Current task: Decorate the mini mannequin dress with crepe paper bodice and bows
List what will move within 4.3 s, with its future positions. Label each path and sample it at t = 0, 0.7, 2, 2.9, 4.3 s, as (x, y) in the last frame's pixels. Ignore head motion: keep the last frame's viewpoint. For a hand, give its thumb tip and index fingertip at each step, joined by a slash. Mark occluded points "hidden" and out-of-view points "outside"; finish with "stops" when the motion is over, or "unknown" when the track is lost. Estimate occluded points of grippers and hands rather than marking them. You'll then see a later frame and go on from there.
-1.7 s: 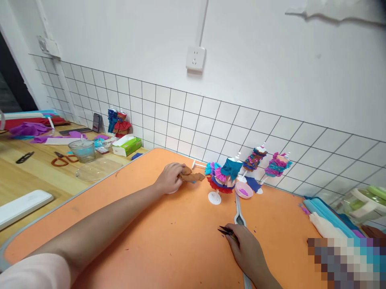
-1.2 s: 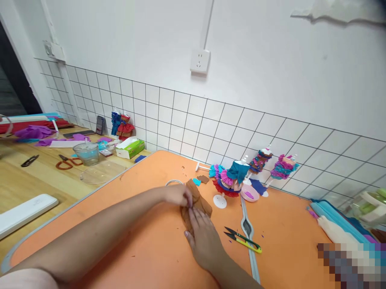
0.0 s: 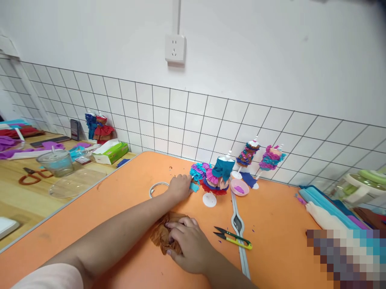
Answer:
large brown crepe paper sheet: (164, 234) (171, 243) (175, 243) (180, 269) (154, 216)
white tape roll: (159, 190) (159, 190) (159, 190) (159, 190) (161, 198)
pointed brown crepe scrap: hidden hidden hidden (227, 225) (177, 259)
left hand: (193, 190)/(190, 181) (181, 230)/(184, 227) (157, 221)/(152, 229) (164, 265)/(185, 245) (144, 212)/(151, 206)
right hand: (167, 256)/(170, 244) (171, 256)/(169, 241) (203, 263)/(196, 245) (239, 224)/(236, 227) (172, 211)/(165, 208)

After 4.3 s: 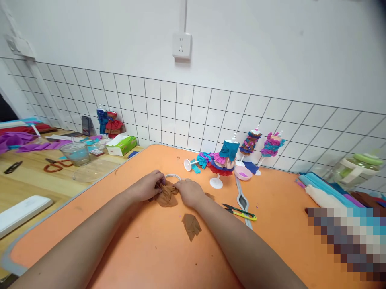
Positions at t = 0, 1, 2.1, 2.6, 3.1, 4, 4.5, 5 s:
large brown crepe paper sheet: (167, 194) (169, 179) (175, 174) (175, 173) (175, 173) (177, 167) stops
white tape roll: (173, 180) (192, 187) stops
turquoise crepe scrap: (196, 169) (196, 169) (196, 169) (193, 168) (189, 208) (177, 214) stops
left hand: (158, 190)/(164, 186) (163, 181)/(163, 181) (170, 180)/(175, 177) (170, 182)/(174, 178) (171, 183)/(175, 178) (179, 172)/(181, 174) (181, 172)/(180, 157) (171, 162)/(170, 159)
right hand: (183, 190)/(176, 188) (199, 194)/(198, 196) (201, 184)/(194, 178) (194, 173)/(197, 170) (202, 214)/(195, 213) (185, 164)/(186, 165) (186, 154)/(188, 152) (185, 159)/(188, 156)

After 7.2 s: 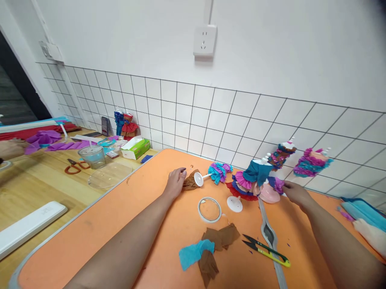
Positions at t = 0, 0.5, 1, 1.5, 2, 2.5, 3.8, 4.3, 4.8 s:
purple crepe scrap: (279, 185) (293, 208) (242, 266) (250, 284) outside outside (241, 282) (239, 280) outside
left hand: (184, 172)/(186, 170) (183, 171)/(186, 169) (241, 248)/(234, 247) (236, 255)/(224, 259) (233, 252)/(229, 258) (238, 256)/(236, 257) (235, 246)/(228, 246) (235, 244)/(229, 244) (241, 257)/(236, 256)
right hand: (280, 187)/(276, 188) (286, 202)/(282, 189) (242, 250)/(243, 248) (242, 249)/(240, 249) (244, 258)/(243, 237) (249, 257)/(242, 248) (247, 257)/(236, 265) (248, 257)/(236, 263) (245, 259)/(236, 267)

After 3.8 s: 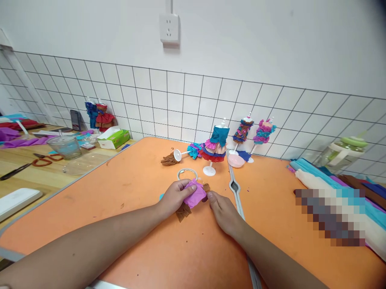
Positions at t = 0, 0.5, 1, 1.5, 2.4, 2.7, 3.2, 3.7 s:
purple crepe scrap: (195, 194) (194, 194) (196, 201) (197, 203) stops
left hand: (199, 186)/(197, 192) (199, 186)/(197, 191) (203, 192)/(203, 198) (203, 193)/(200, 200) (203, 193)/(205, 196) (202, 192)/(200, 201) stops

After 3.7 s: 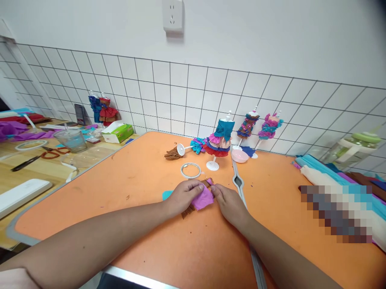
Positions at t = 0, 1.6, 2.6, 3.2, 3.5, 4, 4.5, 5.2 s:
white tape roll: (191, 170) (191, 170) (191, 170) (191, 170) (191, 170) (189, 166) (173, 145) (172, 142)
pointed brown crepe scrap: (187, 212) (187, 212) (187, 212) (183, 198) (173, 200) stops
brown crepe strip: (208, 182) (208, 182) (208, 182) (208, 182) (208, 182) (208, 182) (197, 181) (191, 177)
turquoise crepe scrap: (167, 195) (167, 195) (173, 182) (172, 182) (171, 182) (173, 175) (174, 168) (174, 168)
purple crepe scrap: (203, 197) (196, 201) (189, 196) stops
left hand: (206, 187)/(202, 195) (197, 198)/(201, 196) (173, 189)/(178, 181) (175, 195)/(177, 198) (167, 178)/(175, 175) (186, 171)/(191, 162) (175, 152)/(177, 157) (170, 147)/(174, 153)

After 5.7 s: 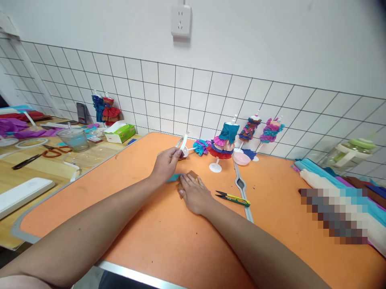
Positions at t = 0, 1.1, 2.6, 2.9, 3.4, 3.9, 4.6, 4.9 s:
yellow and black thread snips: (233, 198) (239, 195) (229, 198) (224, 195) (224, 196) (229, 194) (224, 192) (229, 195)
white tape roll: (182, 145) (213, 196) (200, 187) (203, 190) (198, 183) (196, 184) (195, 184) (192, 184)
pointed brown crepe scrap: (182, 191) (196, 173) stops
brown crepe strip: (192, 175) (205, 168) stops
left hand: (181, 150)/(183, 157) (217, 212)/(224, 199) (218, 200)/(216, 199) (219, 203)/(219, 202) (206, 196)/(204, 198) (210, 200)/(204, 202) (211, 203)/(211, 203) (209, 200)/(205, 201)
right hand: (180, 190)/(179, 176) (228, 188)/(225, 181) (227, 195)/(221, 194) (222, 200)/(217, 198) (222, 197)/(220, 199) (228, 194)/(221, 182) (222, 202)/(221, 207) (222, 199)/(222, 209)

